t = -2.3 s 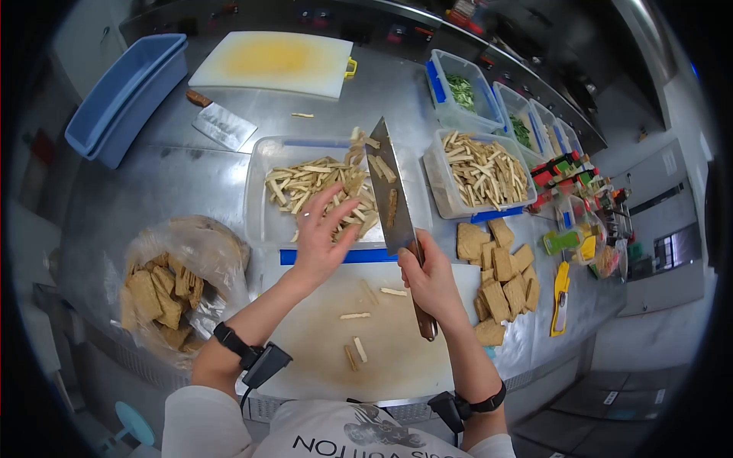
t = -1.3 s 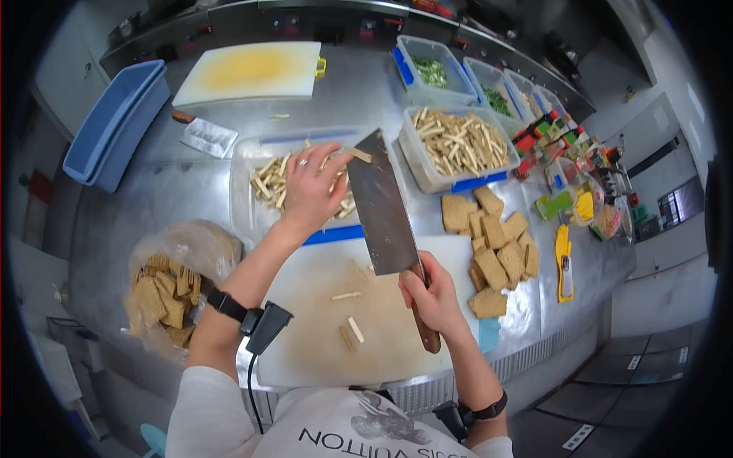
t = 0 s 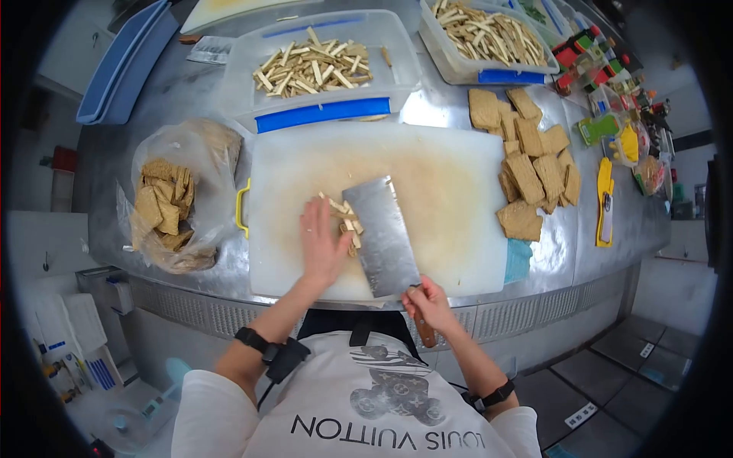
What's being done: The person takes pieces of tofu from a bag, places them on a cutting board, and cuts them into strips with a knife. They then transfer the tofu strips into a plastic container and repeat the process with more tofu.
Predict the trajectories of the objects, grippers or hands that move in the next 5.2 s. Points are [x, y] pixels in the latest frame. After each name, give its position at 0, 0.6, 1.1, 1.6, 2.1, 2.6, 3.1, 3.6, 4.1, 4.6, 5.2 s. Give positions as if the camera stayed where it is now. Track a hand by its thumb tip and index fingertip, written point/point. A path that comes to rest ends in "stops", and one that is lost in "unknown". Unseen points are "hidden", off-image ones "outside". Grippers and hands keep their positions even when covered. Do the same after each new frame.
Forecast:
cleaver with wooden handle: [386, 243] [356, 87] [382, 190] [353, 207] [349, 212] stops
clear plastic bag of tofu: [180, 197] [180, 197] [180, 197] [168, 186] [184, 192] [182, 191] stops
small bunch of tofu strips: [347, 223] [282, 14] hidden hidden hidden hidden hidden hidden hidden hidden hidden
stack of tofu slabs: hidden hidden hidden hidden [206, 152] [212, 171] [225, 238] [297, 255] [311, 259] [319, 264] [324, 282]
left hand: [343, 232]/[326, 199] [292, 46]/[300, 20] [163, 176]/[166, 166] [197, 137]/[191, 111] [211, 194]/[210, 161] [215, 188]/[217, 164] [227, 262]/[221, 233] [288, 261]/[282, 238] [276, 252]/[266, 230] [322, 269]/[314, 252] [326, 275]/[328, 252]
right hand: [408, 289]/[403, 288] [368, 152]/[366, 153] [421, 245]/[424, 218] [394, 256]/[395, 226] [211, 259]/[185, 233] [222, 204]/[218, 177] [231, 249]/[240, 226] [307, 273]/[323, 248] [343, 267]/[344, 254] [335, 275]/[330, 256] [347, 274]/[355, 254]

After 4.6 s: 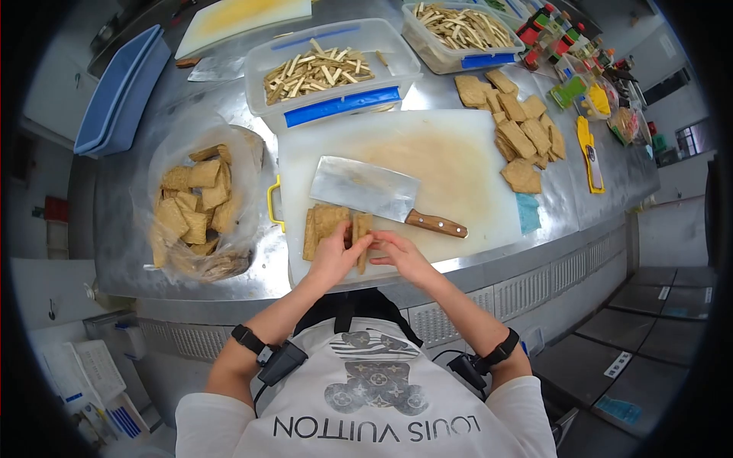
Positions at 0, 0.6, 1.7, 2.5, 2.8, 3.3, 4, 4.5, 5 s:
cleaver with wooden handle: [373, 192] [373, 192] [373, 192] [374, 193] [396, 172] [428, 152] [427, 153] [436, 159] [420, 188]
stack of tofu slabs: [361, 238] [369, 253] [374, 223] [326, 238] [357, 231] [411, 215] [414, 218] [410, 207] [402, 205]
rectangular tofu slab: hidden [369, 228] [452, 205] [520, 177] stops
left hand: [366, 241]/[353, 229] [371, 244]/[367, 226] [373, 223]/[368, 206] [318, 240]/[308, 234] [356, 249]/[348, 239] [383, 226]/[377, 213] [403, 209]/[400, 185] [404, 235]/[402, 200] [405, 228]/[401, 203]
right hand: [378, 245]/[368, 231] [390, 240]/[393, 222] [464, 196]/[465, 182] [430, 229]/[424, 202] [451, 212]/[445, 192] [436, 203]/[432, 197] [464, 203]/[467, 178] [481, 215]/[477, 185] [461, 230]/[456, 211]

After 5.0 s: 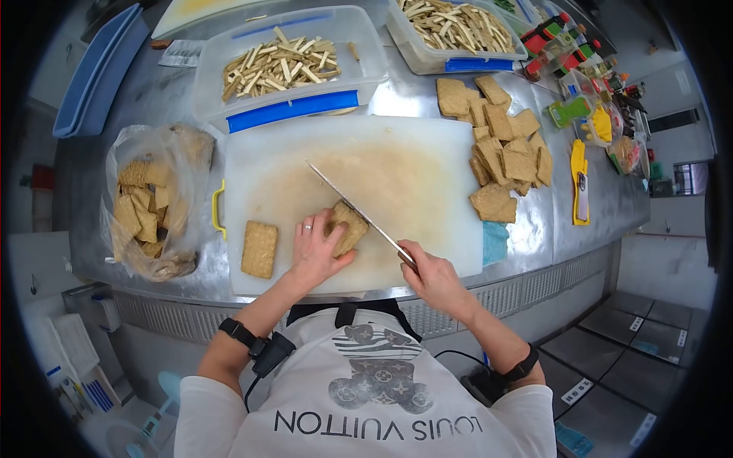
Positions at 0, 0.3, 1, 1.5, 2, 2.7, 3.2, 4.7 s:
cleaver with wooden handle: [362, 215] [359, 207] [348, 211] [344, 214] [339, 217] [331, 215] [325, 215] [325, 229]
stack of tofu slabs: [346, 227] [349, 221] [351, 223] [350, 229] [345, 237] [344, 239] [342, 242] [335, 247]
left hand: [347, 251]/[344, 226] [353, 241]/[352, 220] [350, 239]/[351, 220] [347, 242]/[350, 222] [346, 244]/[348, 227] [344, 249]/[346, 230] [342, 254]/[342, 235] [334, 260]/[338, 241]
right hand: [404, 266]/[402, 244] [398, 251]/[393, 230] [399, 256]/[392, 236] [395, 259]/[389, 239] [394, 263]/[387, 242] [379, 257]/[373, 237] [377, 257]/[372, 237] [382, 270]/[374, 249]

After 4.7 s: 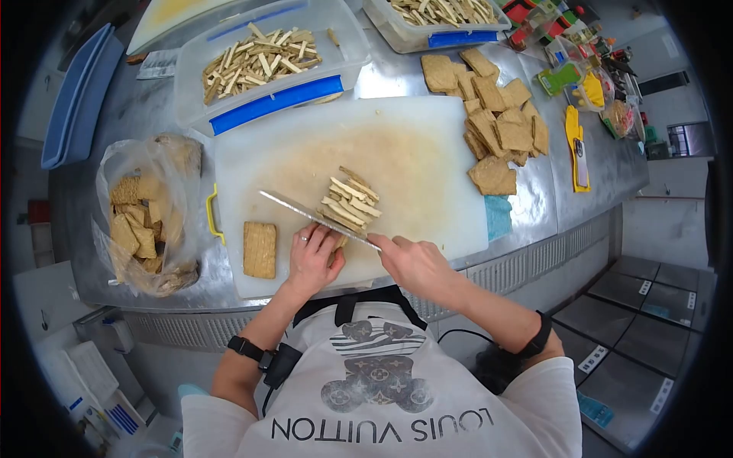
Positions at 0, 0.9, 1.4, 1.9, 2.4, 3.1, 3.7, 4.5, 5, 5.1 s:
cleaver with wooden handle: [323, 221] [318, 227] [321, 231] [334, 212] [341, 208] [333, 212] [326, 204] [329, 207] [329, 194] [325, 218]
stack of tofu slabs: [336, 238] [331, 242] [327, 241] [335, 226] [343, 219] [334, 218] [339, 219] [334, 218] [332, 208] [332, 208]
pile of tofu strips: [350, 200] [350, 200] [350, 200] [358, 195] [366, 177] stops
left hand: [336, 251]/[338, 232] [332, 254]/[335, 239] [333, 255]/[334, 240] [331, 242]/[341, 230] [341, 233]/[345, 218] [338, 232]/[341, 221] [335, 232]/[341, 223] [335, 230]/[338, 223] [308, 232]/[298, 215] [272, 246]/[250, 224]
right hand: [387, 256]/[375, 236] [383, 261]/[378, 247] [385, 269]/[376, 252] [384, 244]/[380, 230] [391, 247]/[383, 228] [390, 253]/[381, 235] [374, 240]/[372, 229] [385, 247]/[380, 232] [381, 245]/[375, 224] [377, 258]/[367, 241]

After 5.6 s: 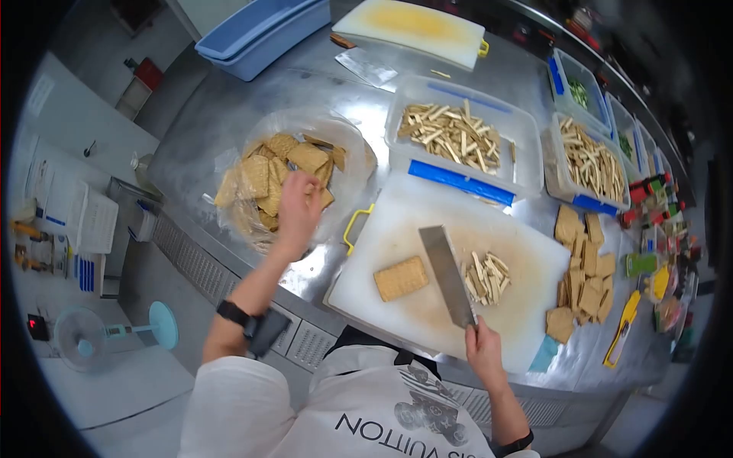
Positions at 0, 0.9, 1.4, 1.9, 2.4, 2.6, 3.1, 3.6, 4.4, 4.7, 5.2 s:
cleaver with wooden handle: [450, 279] [453, 283] [457, 284] [469, 283] [454, 270] [455, 270] [443, 269] [440, 266] [438, 276] [440, 274] [437, 283]
rectangular tofu slab: [401, 278] [401, 278] [399, 297] hidden hidden hidden hidden hidden hidden hidden hidden
stack of tofu slabs: hidden [310, 187] [410, 282] [445, 299] [437, 289] [442, 286] [439, 285] [436, 290] [430, 290] stops
left hand: [316, 191]/[316, 182] [293, 178]/[300, 168] [391, 310]/[401, 280] [434, 316]/[447, 283] [427, 306]/[438, 286] [435, 302]/[447, 288] [433, 299]/[445, 285] [430, 300]/[442, 287] [425, 302]/[438, 290] stops
right hand: [469, 330]/[469, 320] [465, 328]/[468, 328] [468, 329]/[470, 325] [476, 330]/[479, 320] [467, 320]/[470, 307] [467, 321]/[471, 306] [460, 322]/[463, 306] [457, 319]/[460, 305] [459, 330]/[461, 316] [459, 327]/[462, 313] [457, 333]/[461, 321]

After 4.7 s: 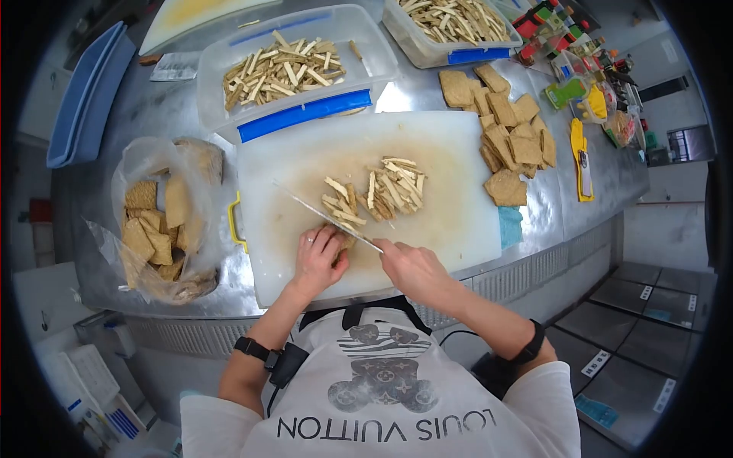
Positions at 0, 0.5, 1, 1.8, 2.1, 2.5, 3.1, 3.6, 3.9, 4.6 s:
cleaver with wooden handle: [332, 220] [334, 230] [331, 235] [319, 227] [313, 229] [308, 229] [353, 189] [331, 221] [328, 216] [321, 221]
stack of tofu slabs: [340, 239] [335, 243] [332, 247] [333, 249] [331, 251] [327, 250] [343, 231] [343, 233] [343, 235] [337, 242]
right hand: [387, 260]/[382, 244] [389, 268]/[384, 253] [389, 274]/[384, 259] [375, 266]/[373, 254] [369, 263]/[367, 253] [364, 265]/[359, 251] [403, 236]/[398, 217] [391, 263]/[383, 244] [386, 255]/[382, 240] [378, 259]/[373, 243]

